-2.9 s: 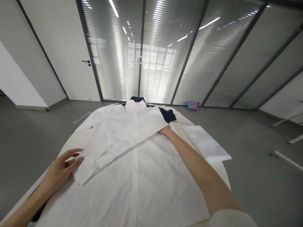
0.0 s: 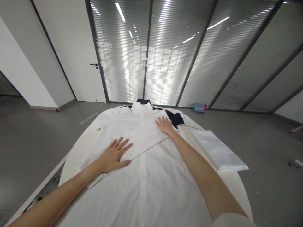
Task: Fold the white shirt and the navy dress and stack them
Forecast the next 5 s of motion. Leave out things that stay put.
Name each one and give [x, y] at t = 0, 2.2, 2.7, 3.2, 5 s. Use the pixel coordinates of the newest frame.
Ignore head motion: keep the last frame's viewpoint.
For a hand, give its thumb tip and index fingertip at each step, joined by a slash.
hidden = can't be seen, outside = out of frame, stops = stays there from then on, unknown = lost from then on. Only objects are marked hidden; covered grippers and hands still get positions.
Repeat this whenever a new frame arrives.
left hand: [130, 161]/[133, 144] [78, 132]/[78, 136] unknown
right hand: [156, 121]/[159, 118] [158, 122]/[161, 119] [159, 122]/[161, 119] [159, 122]/[159, 119] [213, 172]/[211, 174]

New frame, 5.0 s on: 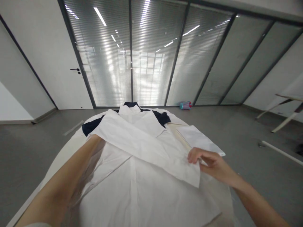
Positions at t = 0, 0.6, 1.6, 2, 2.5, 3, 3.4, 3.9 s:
white button-up shirt: [134, 160] [132, 159] [131, 157] stops
right hand: [194, 164]/[193, 165] [188, 178]/[185, 181] [190, 173]/[187, 176] [193, 169]/[189, 171] [193, 167]/[187, 168] [174, 152]/[169, 149] [146, 156]/[147, 142] [156, 159]/[156, 146]

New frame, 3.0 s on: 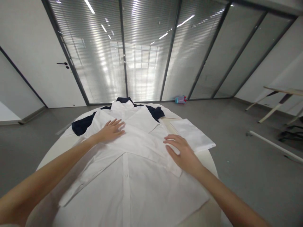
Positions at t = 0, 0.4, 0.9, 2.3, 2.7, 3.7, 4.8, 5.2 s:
left hand: [124, 132]/[125, 124] [136, 148]/[139, 131] [131, 130]/[133, 124] [111, 115]/[117, 112] [111, 114]/[116, 113] [117, 116]/[117, 111] [115, 116]/[115, 112] [118, 115]/[117, 110]
right hand: [166, 146]/[162, 143] [140, 151]/[141, 138] [150, 154]/[150, 140] [135, 112]/[130, 106] [132, 114]/[130, 113] [123, 113]/[132, 110] [125, 114]/[130, 110] [126, 114]/[130, 109]

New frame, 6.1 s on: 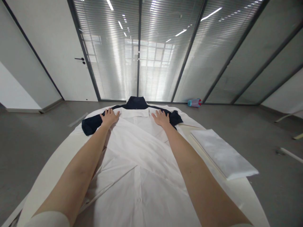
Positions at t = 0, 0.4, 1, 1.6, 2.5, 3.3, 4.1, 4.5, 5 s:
white button-up shirt: [137, 160] [137, 161] [138, 174] [138, 182] [138, 213] [129, 170] [121, 173] [121, 174] [127, 165]
left hand: [119, 111]/[112, 109] [124, 116]/[124, 110] [93, 200]/[104, 173] [74, 218]/[91, 202] outside/[235, 205] outside outside outside unknown
right hand: [152, 114]/[156, 111] [149, 119]/[152, 113] [175, 198]/[166, 169] [206, 209]/[199, 203] outside [163, 116]/[166, 114] [138, 117]/[139, 117] [136, 116]/[138, 116] [136, 114]/[139, 108]

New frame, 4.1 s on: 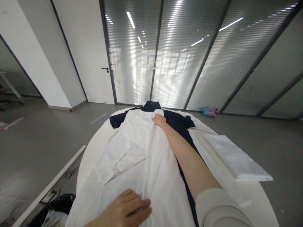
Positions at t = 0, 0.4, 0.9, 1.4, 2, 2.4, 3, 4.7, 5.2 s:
white button-up shirt: [141, 159] [141, 159] [141, 159] [141, 158] [141, 160] [141, 158] [142, 157] [152, 160] [153, 157]
left hand: [144, 217]/[153, 210] [147, 225]/[155, 219] unknown
right hand: [153, 119]/[154, 118] [152, 117]/[154, 118] [152, 116]/[154, 111] [151, 115]/[154, 111] [150, 115]/[153, 112] [150, 116]/[154, 112] [147, 115]/[150, 111] unknown

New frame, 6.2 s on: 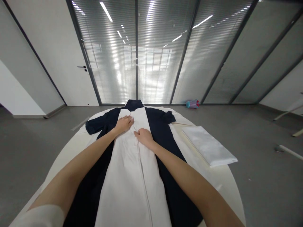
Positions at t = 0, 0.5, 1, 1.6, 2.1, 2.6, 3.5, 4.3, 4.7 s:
white button-up shirt: [135, 153] [133, 156] [132, 163] [133, 163] [133, 165] [131, 173] [131, 173] [132, 161] [132, 147]
left hand: [133, 121]/[133, 119] [134, 132]/[135, 125] [134, 133]/[135, 126] [140, 178]/[140, 157] outside outside outside [99, 204]/[116, 196] [115, 159]/[113, 167]
right hand: [134, 132]/[138, 137] [135, 187]/[136, 161] outside outside/[126, 218] outside outside outside [164, 188]/[155, 190] [151, 165]/[152, 166]

